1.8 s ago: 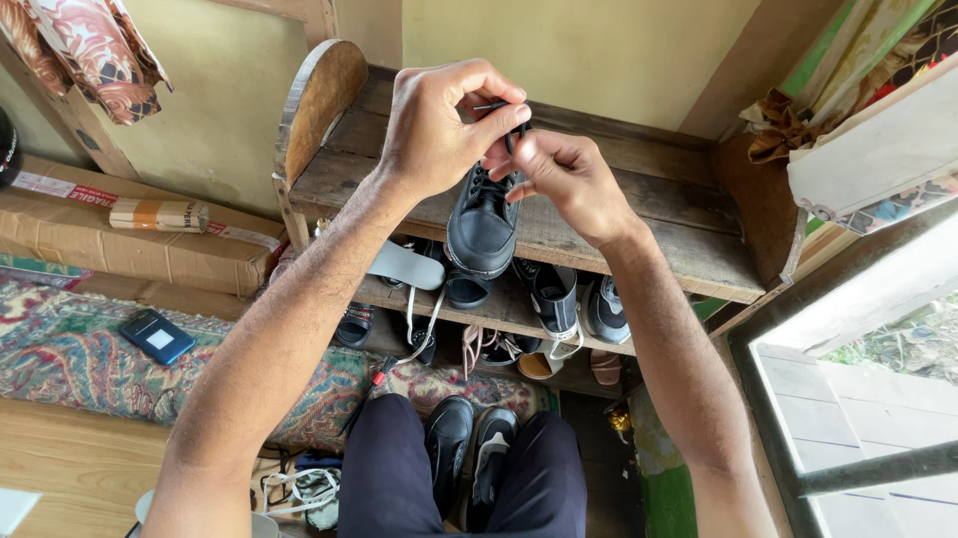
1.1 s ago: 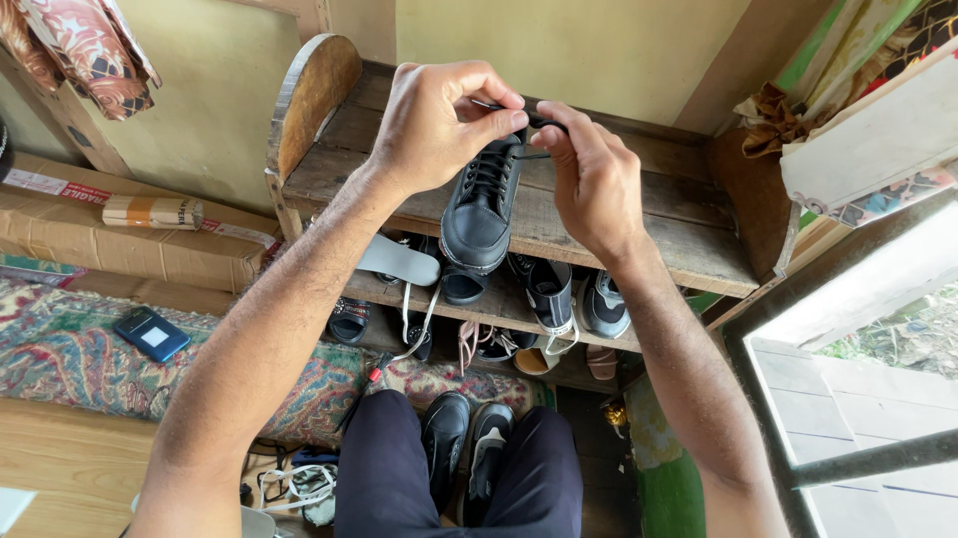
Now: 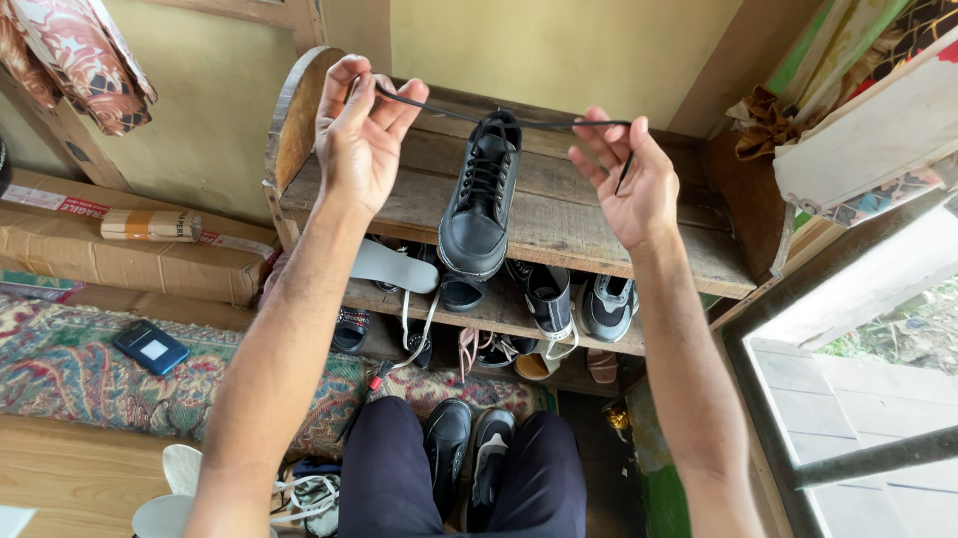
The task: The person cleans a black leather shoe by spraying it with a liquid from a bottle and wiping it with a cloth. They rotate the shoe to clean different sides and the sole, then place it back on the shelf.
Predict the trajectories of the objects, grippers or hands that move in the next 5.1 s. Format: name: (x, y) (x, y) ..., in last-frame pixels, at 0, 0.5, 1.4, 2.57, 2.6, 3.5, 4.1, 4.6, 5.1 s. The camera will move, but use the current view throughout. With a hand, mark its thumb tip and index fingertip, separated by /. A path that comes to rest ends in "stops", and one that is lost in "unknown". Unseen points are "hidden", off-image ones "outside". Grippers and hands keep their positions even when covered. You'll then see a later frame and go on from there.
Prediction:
black leather lace-up shoe: (481, 194) (483, 198) (483, 200) (483, 208) (483, 207) (486, 205) (488, 209) stops
left hand: (366, 80)/(363, 70) (492, 132)/(502, 142) (447, 152)/(434, 130) (421, 138)/(416, 148) (421, 140)/(416, 149) (447, 183)/(439, 164) (466, 168)/(463, 167) stops
right hand: (644, 118)/(619, 140) (649, 103)/(626, 145) (535, 175)/(550, 172) (562, 173)/(573, 184) (563, 175)/(573, 186) (529, 222)/(537, 202) (526, 190)/(527, 188) (565, 149)/(557, 166) (493, 129)/(484, 121)

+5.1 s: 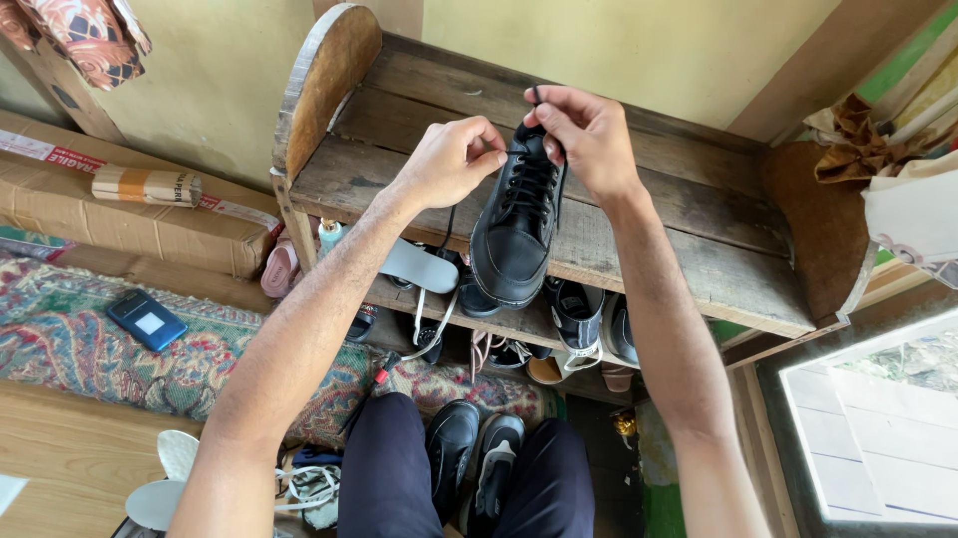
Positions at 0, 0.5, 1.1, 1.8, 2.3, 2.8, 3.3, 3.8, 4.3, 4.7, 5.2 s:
left hand: (499, 158)/(495, 152) (514, 145)/(500, 132) (503, 186)/(496, 178) (541, 173)/(534, 153) (540, 149)/(532, 150) (541, 151)/(533, 150) (539, 153)/(530, 153) (538, 154)/(523, 157) (538, 155)/(524, 152) (535, 161)/(519, 161) (527, 155)/(522, 154)
right hand: (542, 110)/(532, 99) (507, 167)/(502, 150) (553, 142)/(512, 123) (557, 131)/(533, 113) (551, 137)/(532, 103) (537, 111)/(528, 121) (555, 111)/(538, 103) (561, 129)/(567, 99) (532, 149)/(528, 136) (549, 132)/(545, 115) (542, 156)/(532, 148)

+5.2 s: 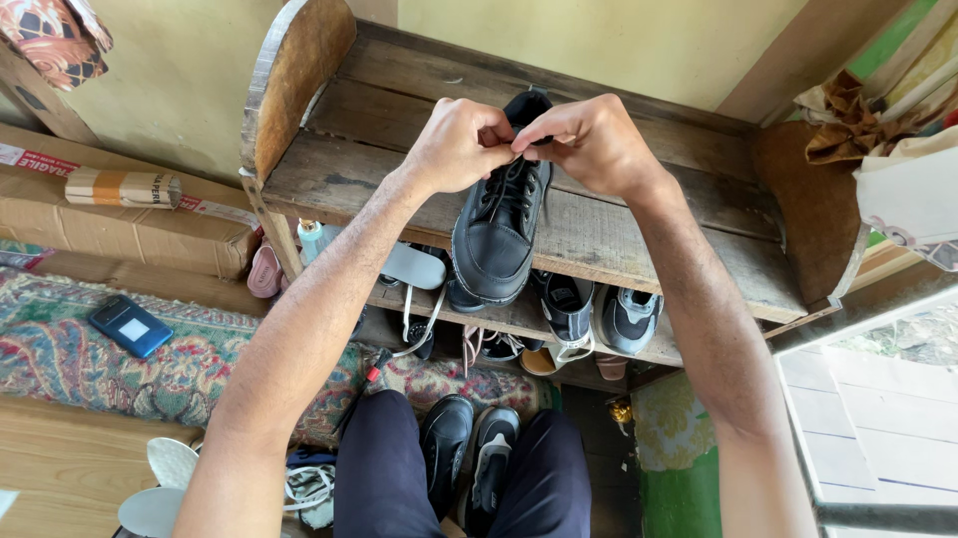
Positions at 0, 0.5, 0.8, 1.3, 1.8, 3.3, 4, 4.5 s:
black leather lace-up shoe: (501, 206) (498, 205) (502, 202) (503, 198) (503, 194) (522, 181) (501, 178) (465, 170)
left hand: (512, 148)/(508, 147) (513, 149)/(504, 148) (499, 110)/(503, 144) (496, 108)/(495, 111) (451, 106)/(448, 110) (520, 303)/(486, 229) (434, 267)/(408, 241) (399, 307)/(367, 249)
right hand: (528, 149)/(517, 142) (523, 141)/(514, 122) (523, 143)/(524, 132) (524, 144)/(534, 132) (544, 152)/(564, 159) (528, 263)/(550, 225) (474, 313)/(491, 254) (438, 316)/(450, 255)

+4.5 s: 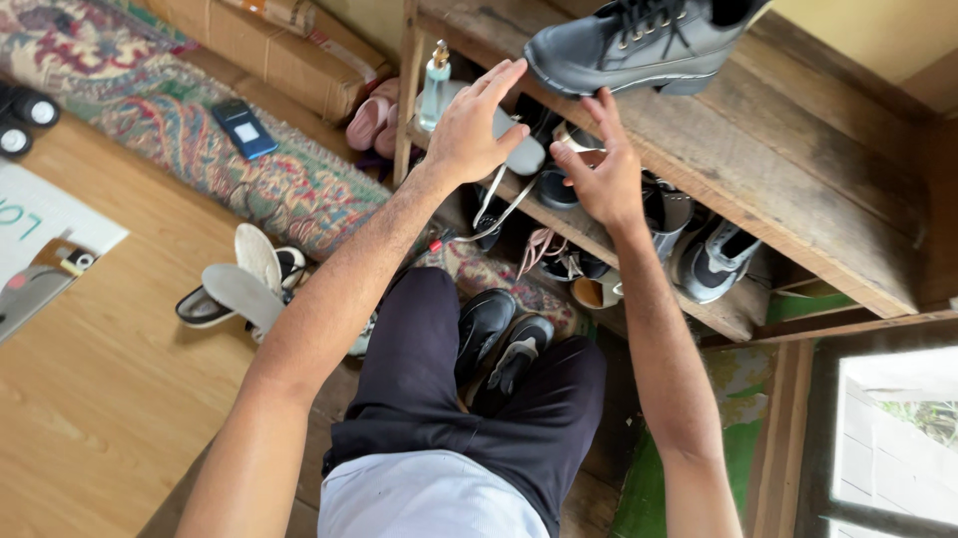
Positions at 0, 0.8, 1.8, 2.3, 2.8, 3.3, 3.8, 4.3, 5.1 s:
small clear spray bottle: hidden (305, 351) (305, 351) (301, 351) (294, 331) (303, 279) (337, 250) (401, 215) (569, 171)
left hand: (523, 134)/(519, 64) (342, 233)/(337, 225) (323, 367)/(303, 336) (317, 354)/(303, 341) (320, 347)/(317, 338) (325, 323)/(320, 305) (352, 282)/(326, 257) (407, 252)/(384, 220) (528, 218)/(520, 178)
right hand: (556, 148)/(586, 99) (403, 245)/(401, 209) (316, 327)/(309, 302) (310, 334)/(304, 312) (311, 341)/(312, 318) (308, 281)/(316, 246) (341, 245)/(351, 202) (407, 215)/(421, 169) (564, 164)/(621, 125)

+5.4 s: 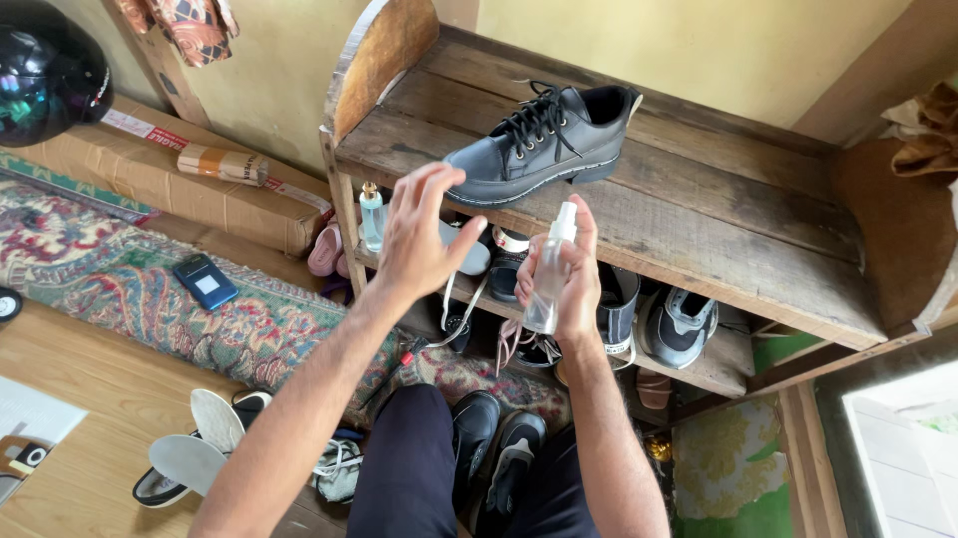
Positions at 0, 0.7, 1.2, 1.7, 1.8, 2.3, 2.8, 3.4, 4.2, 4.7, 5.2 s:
black leather lace-up shoe: (542, 145) (560, 154) (559, 154) (553, 150) (555, 150) (547, 154) (547, 152) (549, 153) (545, 158) (549, 166) (562, 178)
small clear spray bottle: (551, 272) (583, 234) (595, 228) (618, 226) (614, 224) (572, 248) (573, 248) (561, 259) (551, 292) (560, 297) (598, 319)
left hand: (478, 223)/(456, 177) (536, 157)/(505, 132) (533, 151)/(504, 132) (529, 150)/(498, 130) (534, 149)/(499, 126) (534, 158)/(494, 137) (523, 151)/(499, 149) (517, 148)/(498, 144) (457, 167)/(467, 199) (484, 195)/(518, 216) (505, 206)/(578, 224)
right hand: (565, 247)/(574, 200) (585, 208)/(621, 162) (590, 210)/(627, 186) (618, 210)/(654, 186) (614, 206)/(652, 184) (591, 204)/(575, 209) (630, 198)/(579, 231) (611, 206)/(561, 244) (585, 239)/(542, 277) (598, 243)/(552, 281) (633, 260)/(585, 300)

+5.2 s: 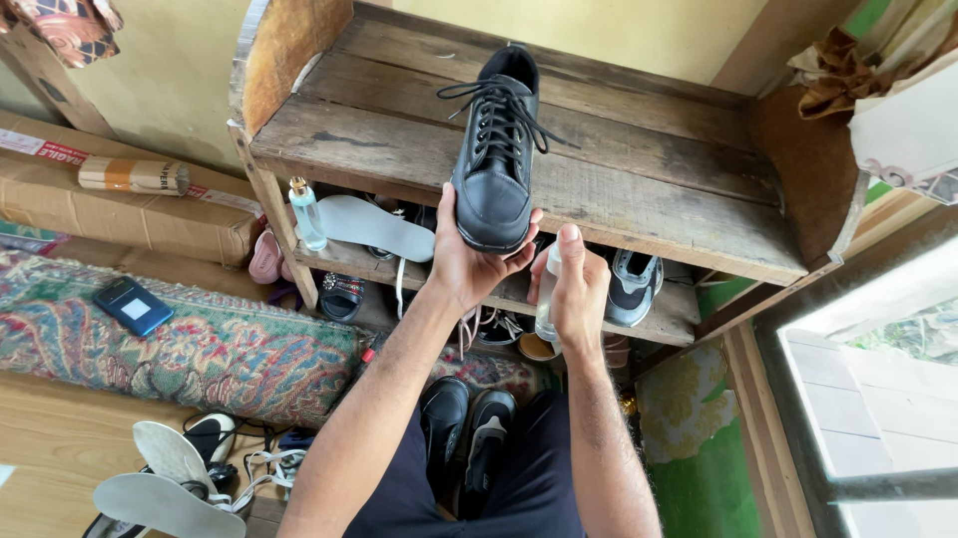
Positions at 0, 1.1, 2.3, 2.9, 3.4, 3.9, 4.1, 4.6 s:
black leather lace-up shoe: (498, 149) (495, 129) (438, 180) (436, 187) (442, 162) (423, 146) (408, 158) (415, 218)
small clear spray bottle: (551, 291) (528, 263) (555, 211) (524, 245) (491, 273) (467, 310) (480, 307) (505, 265)
left hand: (443, 186)/(521, 196) (468, 252)/(430, 207) (400, 295)/(351, 238) (407, 298)/(356, 244) (390, 267)/(365, 236) (359, 232)/(395, 210) (337, 228)/(418, 217) (324, 257)/(419, 262)
right hand: (577, 228)/(537, 274) (536, 222)/(521, 272) (570, 127)/(542, 199) (525, 178)/(511, 235) (497, 222)/(485, 272) (466, 261)/(461, 303) (490, 248)/(476, 294) (526, 204)/(494, 252)

